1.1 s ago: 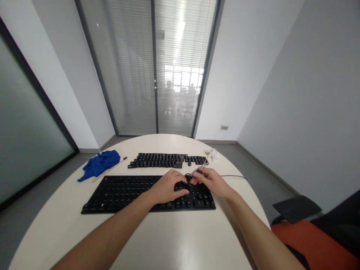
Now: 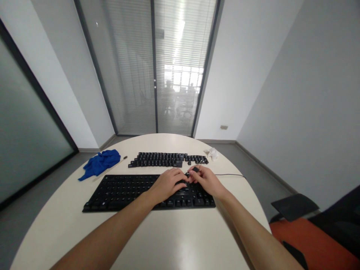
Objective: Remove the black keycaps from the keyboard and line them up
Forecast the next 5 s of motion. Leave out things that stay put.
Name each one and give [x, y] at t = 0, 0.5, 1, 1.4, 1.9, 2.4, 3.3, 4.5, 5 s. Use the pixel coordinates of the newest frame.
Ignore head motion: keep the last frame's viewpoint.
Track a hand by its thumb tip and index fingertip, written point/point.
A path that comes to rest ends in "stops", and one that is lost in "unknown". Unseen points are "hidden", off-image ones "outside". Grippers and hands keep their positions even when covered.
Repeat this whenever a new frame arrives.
black keyboard: [150, 192] [150, 192] [150, 192] [150, 192] [150, 192] [150, 192] [150, 193] [141, 194] [141, 193]
wire keycap puller: [195, 170] [196, 168] [199, 172] [197, 177] [206, 165] [202, 166] [210, 165] [200, 184] [198, 182]
black keycap: [185, 178] [188, 179] [184, 177] [185, 178] [197, 162] stops
left hand: [187, 185]/[188, 183] [188, 184]/[189, 182] [185, 180]/[183, 177] [185, 181]/[183, 178] [188, 193]/[191, 179] [187, 193]/[191, 182] [190, 203]/[195, 181] [184, 200]/[188, 186] [187, 202]/[189, 186]
right hand: [190, 171]/[189, 173] [190, 169]/[190, 172] [192, 173]/[189, 173] [189, 180]/[184, 177] [203, 166]/[201, 163] [200, 167]/[199, 165] [203, 161]/[201, 162] [187, 188]/[194, 191] [192, 184]/[194, 185]

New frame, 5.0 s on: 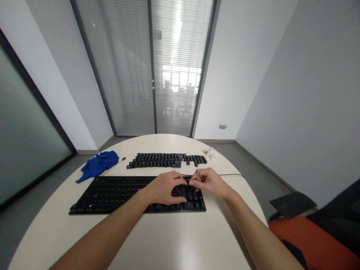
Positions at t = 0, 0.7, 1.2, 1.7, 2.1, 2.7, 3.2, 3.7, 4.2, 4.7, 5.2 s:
wire keycap puller: [197, 182] [198, 179] [198, 174] [196, 173] [202, 165] [197, 177] [201, 173] [209, 165] [206, 165] [210, 165] [199, 181]
black keycap: hidden [192, 192] [188, 185] [187, 182] [184, 178] [185, 178] [190, 175] [201, 164] stops
left hand: [186, 202]/[188, 187] [191, 200]/[190, 193] [186, 190]/[189, 180] [188, 189]/[191, 187] [185, 182]/[185, 177] [186, 182]/[183, 178] [188, 188]/[187, 176] [189, 194]/[191, 182] [190, 196]/[192, 185] [194, 212]/[197, 194] [184, 195]/[187, 193]
right hand: [190, 184]/[192, 185] [192, 178]/[195, 183] [192, 172]/[192, 175] [190, 170]/[192, 174] [200, 162]/[196, 166] [189, 180]/[186, 177] [193, 176]/[191, 175] [204, 165]/[204, 164] [201, 166]/[201, 163] [212, 156]/[205, 158] [192, 173]/[195, 185]

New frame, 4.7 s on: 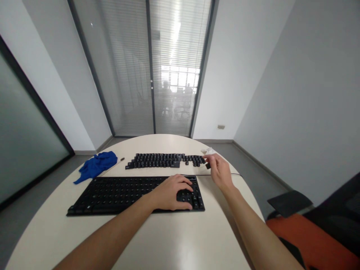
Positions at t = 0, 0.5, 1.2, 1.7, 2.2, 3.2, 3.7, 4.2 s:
wire keycap puller: [208, 165] [197, 181] [197, 182] [197, 182] [197, 182] [197, 182] [195, 174] [195, 171]
black keycap: hidden hidden hidden hidden hidden [194, 198] [186, 183] [185, 180]
left hand: [192, 211]/[195, 194] [183, 195]/[186, 193] [183, 195]/[187, 193] [183, 195]/[187, 193] [188, 201]/[188, 194] [186, 201]/[187, 194] [186, 188]/[186, 181] [185, 185]/[186, 178]
right hand: [211, 156]/[204, 158] [190, 173]/[193, 185] [188, 178]/[194, 189] [189, 177]/[193, 188] [190, 172]/[192, 185] [194, 191]/[193, 194] [188, 179]/[185, 179] [188, 175]/[185, 173]

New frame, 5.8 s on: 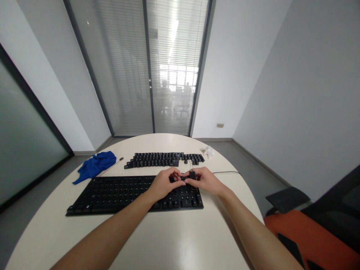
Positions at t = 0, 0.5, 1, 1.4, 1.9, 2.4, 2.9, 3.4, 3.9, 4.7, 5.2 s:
wire keycap puller: [192, 174] [198, 168] [192, 173] [191, 172] [190, 173] [190, 173] [189, 173] [194, 169] [206, 162] stops
black keycap: [183, 178] [178, 178] [183, 179] [183, 175] [182, 173] [183, 174] [182, 174] [185, 170] [201, 164] stops
left hand: [185, 183]/[182, 178] [180, 181]/[182, 175] [182, 180]/[185, 177] [182, 177]/[182, 175] [181, 174]/[183, 173] [182, 175]/[185, 176] [181, 175]/[182, 172] [181, 174]/[183, 173] [182, 179]/[184, 177] [182, 182]/[185, 181] [183, 183]/[185, 181]
right hand: [185, 181]/[181, 178] [191, 171]/[190, 173] [187, 179]/[186, 179] [185, 177]/[184, 174] [184, 177]/[182, 172] [184, 178]/[184, 174] [183, 178]/[190, 178] [188, 172]/[187, 169] [203, 164]/[203, 165] [202, 165]/[202, 163] [202, 164]/[202, 162]

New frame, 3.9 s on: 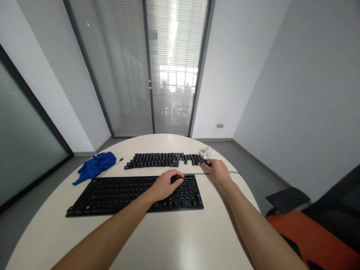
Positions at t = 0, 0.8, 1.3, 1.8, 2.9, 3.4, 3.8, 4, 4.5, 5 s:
wire keycap puller: [206, 162] [205, 162] [205, 162] [207, 162] [194, 179] stops
left hand: [182, 179]/[184, 178] [182, 183]/[185, 181] [183, 183]/[186, 182] [188, 213]/[194, 183] [183, 209]/[189, 181] [183, 210]/[189, 181] [184, 210]/[190, 181] [183, 209]/[189, 181] [198, 206]/[191, 185] [199, 206]/[192, 184]
right hand: [203, 164]/[203, 165] [203, 165]/[202, 163] [202, 165]/[202, 162] [199, 162]/[204, 168] [188, 179]/[191, 183] [189, 181]/[191, 185] [189, 175]/[192, 180] [189, 176]/[190, 182] [190, 182]/[191, 188] [190, 183]/[194, 191]

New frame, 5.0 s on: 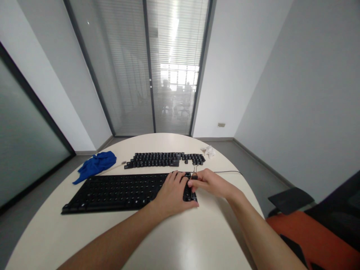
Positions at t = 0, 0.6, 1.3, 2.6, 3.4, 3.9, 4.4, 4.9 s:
wire keycap puller: [194, 178] [197, 180] [196, 181] [200, 170] [199, 170] [196, 180] [201, 170] [196, 176]
black keycap: hidden hidden [192, 197] [187, 177] [185, 175] stops
left hand: [198, 206]/[192, 183] [198, 210]/[191, 184] [197, 206]/[191, 182] [188, 184]/[189, 176] [186, 179]/[187, 170] [183, 172]/[184, 172] stops
right hand: [190, 182]/[193, 190] [191, 188]/[193, 193] [192, 189]/[201, 194] [192, 173]/[189, 177] [191, 175]/[188, 175] [189, 187]/[186, 186] [192, 169]/[189, 170] [186, 181]/[183, 171]

